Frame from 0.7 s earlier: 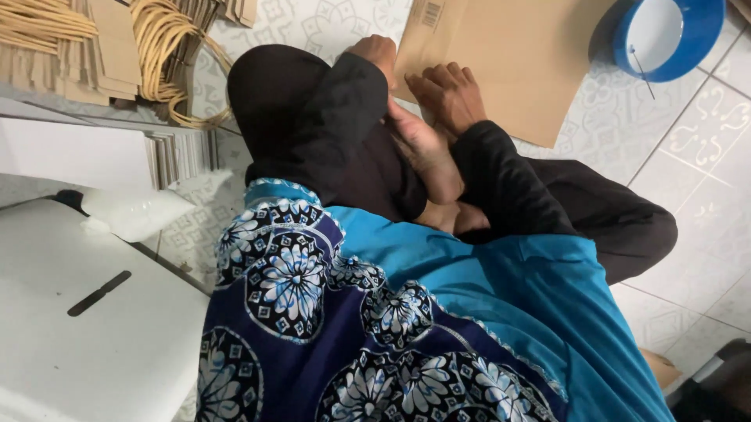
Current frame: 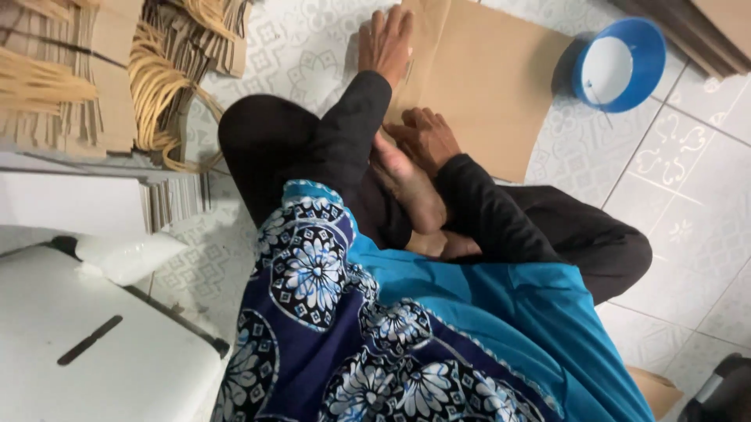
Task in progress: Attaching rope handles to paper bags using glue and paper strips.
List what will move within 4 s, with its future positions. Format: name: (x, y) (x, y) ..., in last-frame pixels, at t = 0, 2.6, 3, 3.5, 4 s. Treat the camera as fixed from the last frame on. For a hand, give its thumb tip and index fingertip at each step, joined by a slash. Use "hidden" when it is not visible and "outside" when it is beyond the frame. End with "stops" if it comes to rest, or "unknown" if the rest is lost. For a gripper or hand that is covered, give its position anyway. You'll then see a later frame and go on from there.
rope handles with brown paper strips: hidden outside (449, 86) (465, 112) (468, 120)
thin glue applicator stick: (600, 105) (600, 105) (600, 105) (600, 105) (585, 134)
left hand: (403, 43)/(408, 9) outside (431, 134)/(419, 118) (456, 148)/(454, 134) (463, 159)/(473, 134)
right hand: (400, 139)/(387, 124) outside (511, 91)/(533, 70) (479, 146)/(483, 141) (586, 153)/(592, 144)

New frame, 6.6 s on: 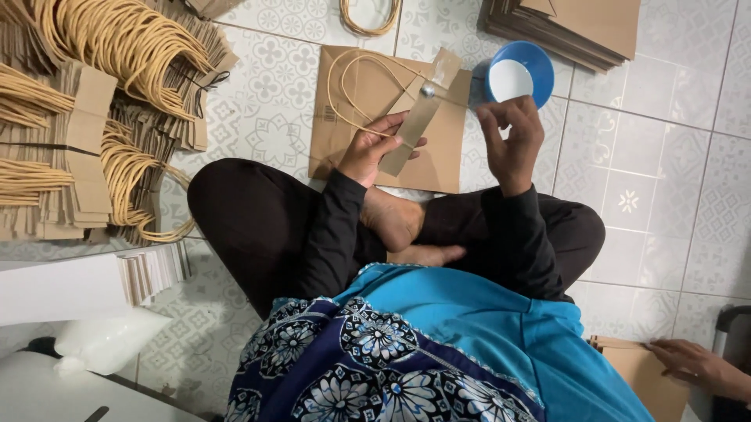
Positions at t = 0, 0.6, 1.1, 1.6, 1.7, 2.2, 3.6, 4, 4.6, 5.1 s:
thin glue applicator stick: (453, 101) (453, 101) (463, 91) (473, 83) (465, 93) (461, 81) (481, 75) (449, 122) (473, 93) (465, 96)
right hand: (481, 108)/(481, 113) (478, 111)/(480, 113) (488, 102)/(488, 105) (500, 95)/(497, 98) (496, 103)/(493, 108) (490, 94)/(485, 98) (514, 83)/(510, 88) (480, 122)/(483, 123) (504, 103)/(501, 102) (500, 99)/(495, 101)

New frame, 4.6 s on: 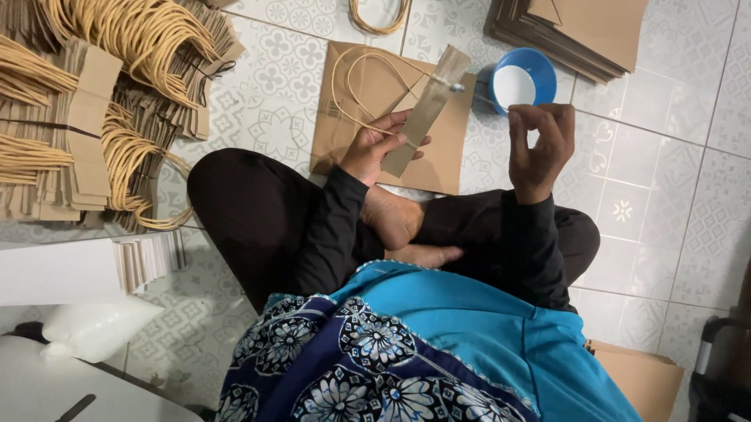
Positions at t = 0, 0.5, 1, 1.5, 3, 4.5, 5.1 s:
thin glue applicator stick: (482, 100) (473, 102) (454, 132) (490, 99) (452, 118) (435, 139) (480, 91)
right hand: (512, 111)/(509, 110) (508, 107)/(504, 109) (486, 134)/(485, 132) (518, 111)/(515, 111) (479, 134)/(471, 135) (461, 150)/(456, 152) (511, 106)/(502, 106)

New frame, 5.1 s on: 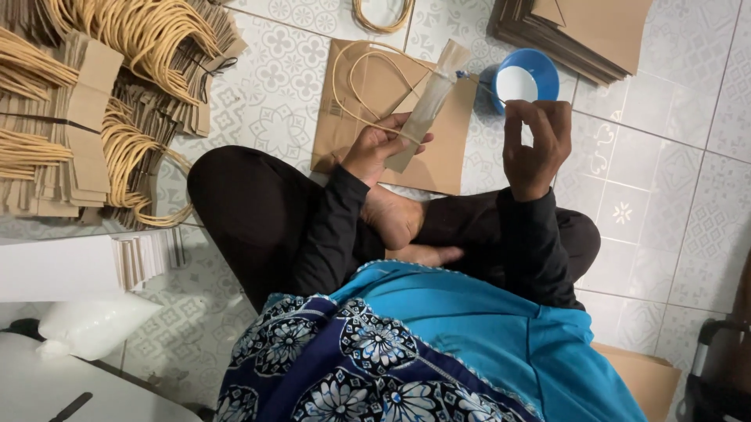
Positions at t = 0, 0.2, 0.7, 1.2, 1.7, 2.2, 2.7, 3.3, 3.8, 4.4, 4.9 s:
thin glue applicator stick: (483, 89) (456, 118) (433, 152) (429, 149) (515, 111) (516, 111) (532, 101) (423, 149) (422, 154) (423, 147) (441, 118)
left hand: (411, 138)/(419, 115) (411, 139)/(418, 116) (393, 123)/(413, 116) (388, 123)/(406, 117) (388, 128)/(406, 120) (387, 126)/(406, 118) (386, 123)/(406, 110) (388, 119)/(409, 105) (387, 118)/(410, 106) (388, 118)/(409, 104) (390, 122)/(409, 111)
right hand: (515, 104)/(505, 104) (484, 130)/(477, 133) (459, 156)/(458, 157) (451, 166)/(448, 167) (531, 116)/(529, 121) (532, 122)/(531, 123) (548, 117)/(549, 118) (450, 153)/(453, 150) (450, 158)/(452, 155) (454, 149)/(455, 146) (467, 126)/(471, 129)

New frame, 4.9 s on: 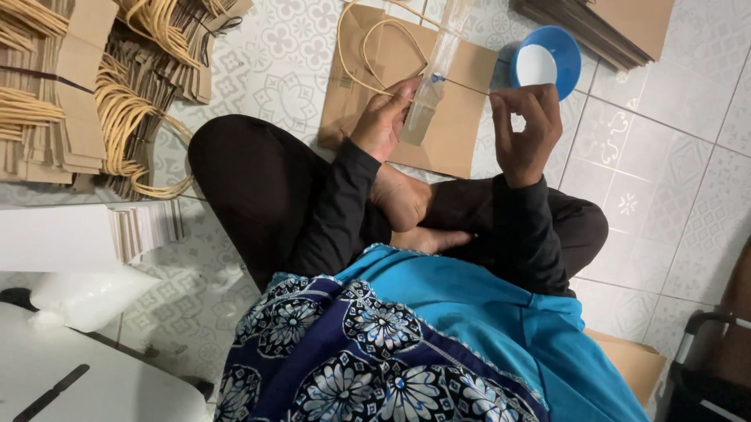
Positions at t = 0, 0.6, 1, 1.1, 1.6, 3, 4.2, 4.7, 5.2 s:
thin glue applicator stick: (464, 87) (447, 100) (448, 95) (441, 108) (432, 135) (436, 108) (444, 130) (469, 77) (455, 112)
right hand: (491, 97)/(496, 101) (479, 104)/(482, 101) (477, 112)/(477, 108) (470, 123)/(470, 118) (464, 144)/(462, 137) (468, 115)/(469, 111) (474, 136)/(475, 131) (498, 89)/(500, 90) (487, 115)/(489, 112)

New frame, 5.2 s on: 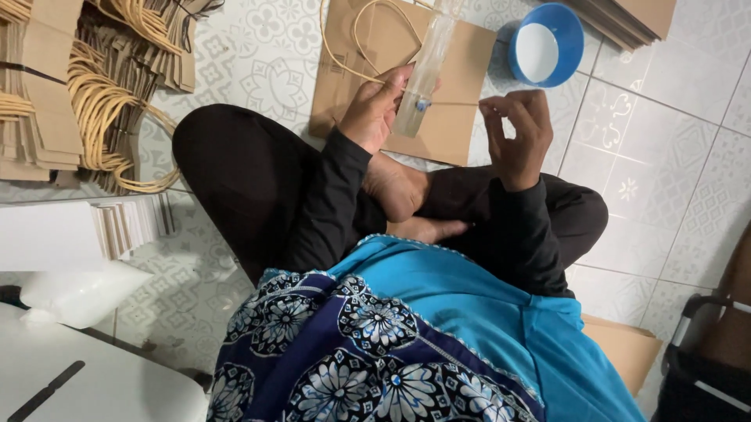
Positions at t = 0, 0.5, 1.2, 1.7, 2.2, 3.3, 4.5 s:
rope handles with brown paper strips: (407, 55) (409, 58) (411, 57) (409, 57) (408, 56) (408, 57) (420, 73)
thin glue applicator stick: (452, 104) (444, 104) (458, 86) (453, 97) (440, 120) (443, 116) (547, 79)
left hand: (400, 79)/(421, 64) (399, 79)/(424, 67) (400, 81)/(425, 71) (399, 81)/(422, 71) (399, 80)/(422, 69) (396, 81)/(418, 70) (406, 99)/(427, 93)
right hand: (485, 108)/(487, 104) (476, 107)/(479, 102) (490, 91)/(493, 89) (486, 102)/(487, 99) (473, 120)/(473, 114) (475, 122)/(475, 119) (564, 91)/(562, 95)

